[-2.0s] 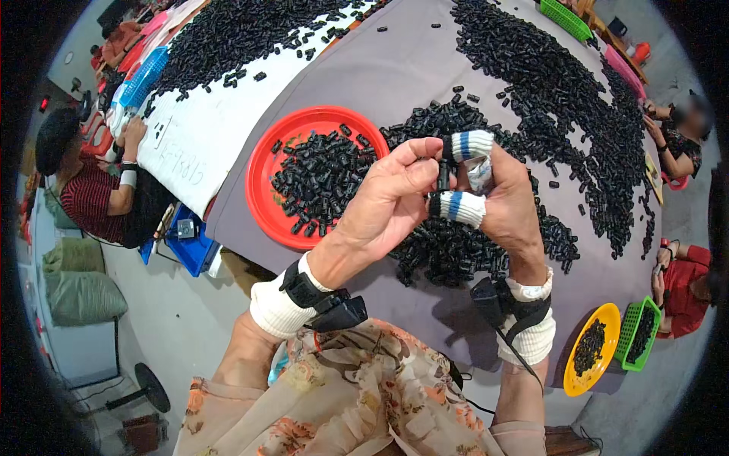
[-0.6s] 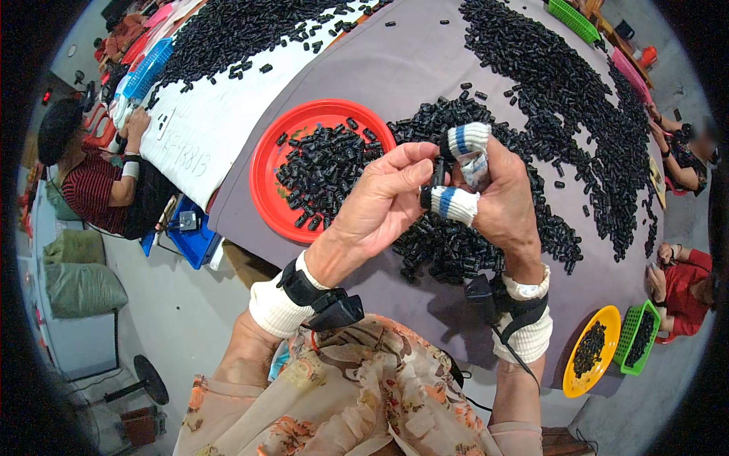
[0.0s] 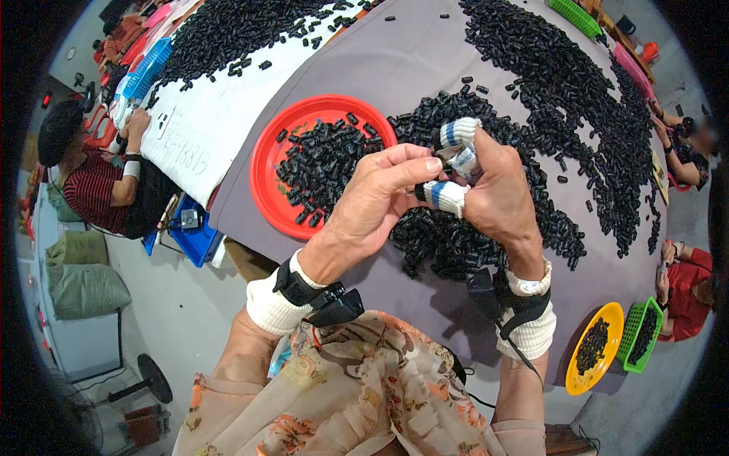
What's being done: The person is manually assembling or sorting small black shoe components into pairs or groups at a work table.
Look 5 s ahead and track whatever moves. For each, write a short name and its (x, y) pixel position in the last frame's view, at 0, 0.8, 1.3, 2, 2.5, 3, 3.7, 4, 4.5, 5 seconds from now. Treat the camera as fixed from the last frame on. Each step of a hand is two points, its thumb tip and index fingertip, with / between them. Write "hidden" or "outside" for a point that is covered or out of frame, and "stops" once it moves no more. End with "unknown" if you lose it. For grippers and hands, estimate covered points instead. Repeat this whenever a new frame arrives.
small trimming knife with cloth-wrapped handle: (462, 163) (451, 161) (463, 164) (534, 177) (546, 210) (516, 196) (492, 163) (479, 147) (462, 141) (461, 144)
small black plastic shoe component: (440, 173) (426, 166) (427, 171) (362, 154) hidden hidden hidden hidden hidden hidden
small black plastic shoe component: hidden hidden hidden hidden hidden (475, 198) (460, 161) (440, 147) (433, 145) (437, 152)
left hand: (430, 161)/(438, 156) (412, 160)/(424, 160) (410, 160)/(432, 159) (353, 164)/(354, 152) (475, 242)/(484, 226) (465, 203)/(461, 195) (445, 156)/(452, 144) (420, 134)/(439, 126) (415, 132)/(435, 123) (420, 137)/(439, 129)
right hand: (431, 183)/(447, 149) (419, 182)/(428, 146) (420, 192)/(425, 148) (528, 187)/(525, 192) (535, 214)/(534, 218) (502, 209)/(500, 203) (460, 180)/(469, 164) (436, 177)/(458, 159) (424, 179)/(449, 156) (428, 182)/(455, 163)

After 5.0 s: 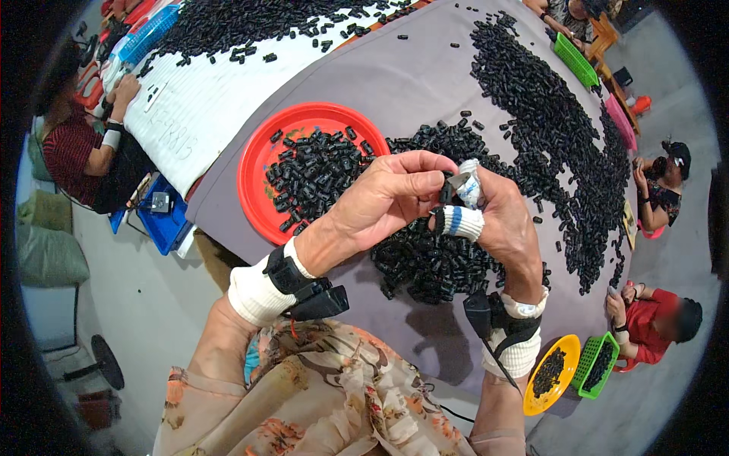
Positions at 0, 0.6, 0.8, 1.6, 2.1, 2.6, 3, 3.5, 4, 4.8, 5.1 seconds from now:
small trimming knife with cloth-wrapped handle: (467, 185) (492, 193) (484, 196) (493, 201) (500, 206) (502, 208) (498, 204) (481, 195) (478, 197) (470, 196) (478, 195)
small black plastic shoe component: (447, 190) (453, 187) (457, 194) (460, 194) (470, 199) (473, 201) (462, 194) (459, 196) (460, 203) (450, 205) (460, 197)
left hand: (435, 174)/(451, 168) (439, 175)/(451, 165) (447, 173)/(451, 164) (447, 180)/(458, 174) (456, 190)/(463, 199) (458, 194)/(469, 193) (452, 188)/(467, 179) (452, 184)/(465, 180) (452, 186)/(467, 182) (450, 182)/(459, 182) (454, 177)/(466, 178)
right hand: (432, 216)/(457, 200) (452, 210)/(474, 174) (450, 213)/(465, 172) (451, 212)/(468, 174) (456, 215)/(477, 179) (459, 216)/(478, 179) (455, 214)/(477, 179) (443, 221)/(467, 205) (444, 223)/(473, 210) (440, 215)/(464, 206) (444, 216)/(463, 204)

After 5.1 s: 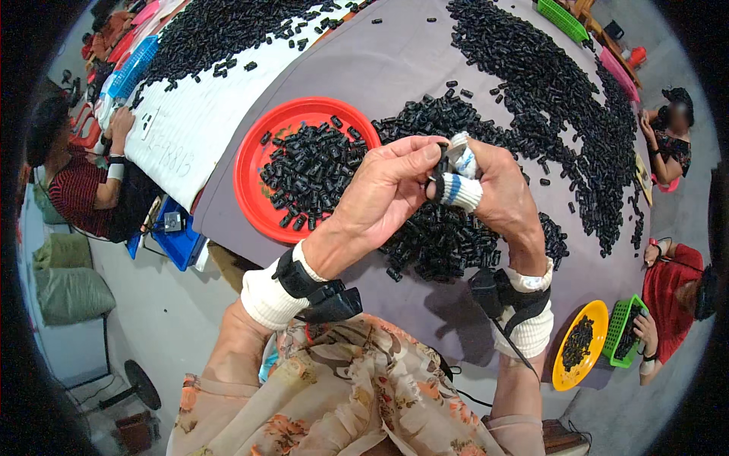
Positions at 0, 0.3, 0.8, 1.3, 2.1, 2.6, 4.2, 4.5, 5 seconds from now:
left hand: (430, 143)/(445, 143) (430, 147)/(446, 147) (429, 149)/(444, 147) (431, 144)/(443, 140) (421, 142)/(440, 142) (424, 145)/(438, 143) (418, 158)/(432, 139) (417, 155)/(431, 136) (416, 154)/(433, 145)
right hand: (427, 185)/(449, 171) (428, 191)/(454, 173) (424, 195)/(452, 176) (420, 180)/(443, 166) (423, 189)/(448, 172) (418, 184)/(443, 170) (426, 187)/(440, 143) (424, 188)/(440, 142) (421, 193)/(444, 170)

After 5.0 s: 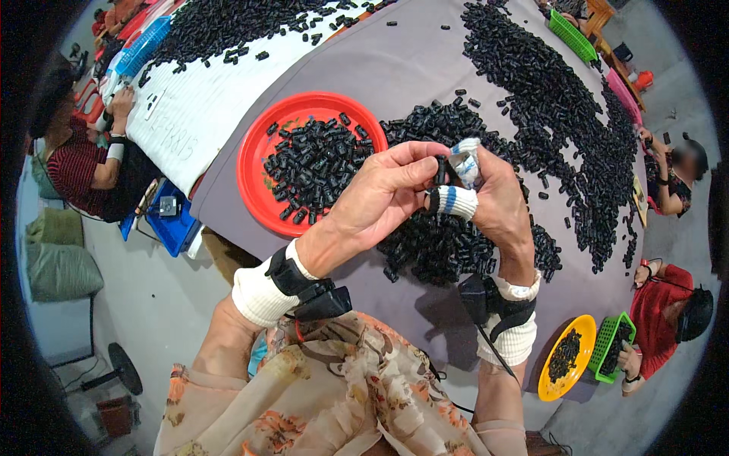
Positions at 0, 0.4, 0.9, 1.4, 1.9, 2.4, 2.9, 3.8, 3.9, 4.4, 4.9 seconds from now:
small trimming knife with cloth-wrapped handle: (464, 166) (458, 169) (456, 166) (479, 188) (496, 201) (516, 218) (493, 191) (468, 172) (479, 165) (499, 186) (511, 210)
small black plastic shoe component: (440, 171) (441, 175) (438, 176) (454, 185) (460, 196) (480, 205) (463, 187) (431, 151) hidden hidden hidden
left hand: (426, 157)/(442, 150) (428, 157)/(444, 151) (431, 155)/(443, 149) (439, 174)/(443, 162) (443, 186)/(454, 174) (465, 195)/(482, 187) (449, 177)/(467, 170) (418, 150)/(427, 144) (372, 137)/(377, 126) (548, 408)/(580, 415) (593, 394)/(606, 387)
right hand: (428, 195)/(450, 175) (426, 196)/(452, 178) (424, 194)/(450, 177) (441, 203)/(460, 166) (452, 212)/(468, 175) (467, 228)/(488, 187) (455, 210)/(477, 190) (444, 193)/(459, 185) (459, 182)/(469, 183) (490, 194)/(489, 196) (502, 213)/(503, 218)

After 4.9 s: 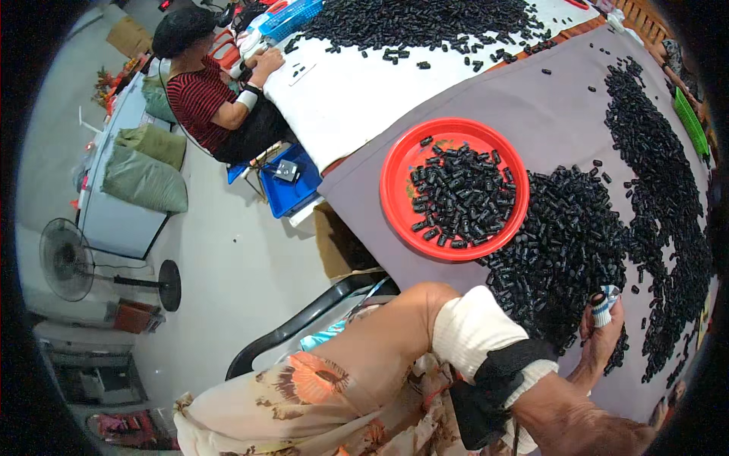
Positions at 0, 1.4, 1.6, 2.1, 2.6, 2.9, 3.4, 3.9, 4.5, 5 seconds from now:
small trimming knife with cloth-wrapped handle: (607, 294) (595, 308) (594, 305) (595, 304) (597, 306) (618, 303) (615, 313) (614, 309) (609, 305) (605, 309)
right hand: (599, 295)/(597, 299) (583, 308)/(581, 311) (583, 306)/(583, 311) (583, 306)/(584, 306) (586, 308)/(584, 310) (607, 310)/(604, 304) (605, 315)/(600, 317) (601, 314)/(600, 315) (597, 306)/(594, 308) (595, 313)/(591, 315)

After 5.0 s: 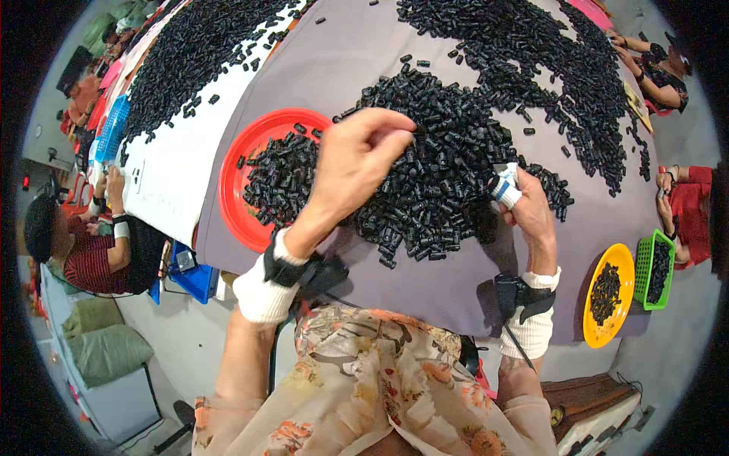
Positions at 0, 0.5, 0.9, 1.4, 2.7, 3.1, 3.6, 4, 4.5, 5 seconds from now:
small trimming knife with cloth-wrapped handle: (506, 173) (496, 173) (467, 154) (438, 159) (431, 161) (437, 162) (432, 163) (428, 168) (443, 163) (443, 160)
small black plastic shoe component: hidden (440, 141) (401, 153) (398, 169) (393, 163) (399, 163) (412, 172) (411, 174) (413, 167) (418, 166)
left hand: (403, 139)/(404, 129) (437, 147)/(441, 136) (390, 149)/(402, 140) (376, 170)/(388, 156) (378, 156)/(395, 144) (380, 156)/(397, 143) (397, 159)/(413, 147) (400, 157)/(416, 147) (399, 156)/(407, 138) (404, 162)/(407, 142)
right hand: (497, 184)/(496, 188) (485, 184)/(490, 190) (443, 178)/(452, 167) (407, 186)/(417, 163) (401, 183)/(408, 163) (406, 191)/(420, 168) (409, 197)/(426, 177) (407, 202)/(425, 182) (408, 191)/(417, 148) (411, 192)/(419, 147)

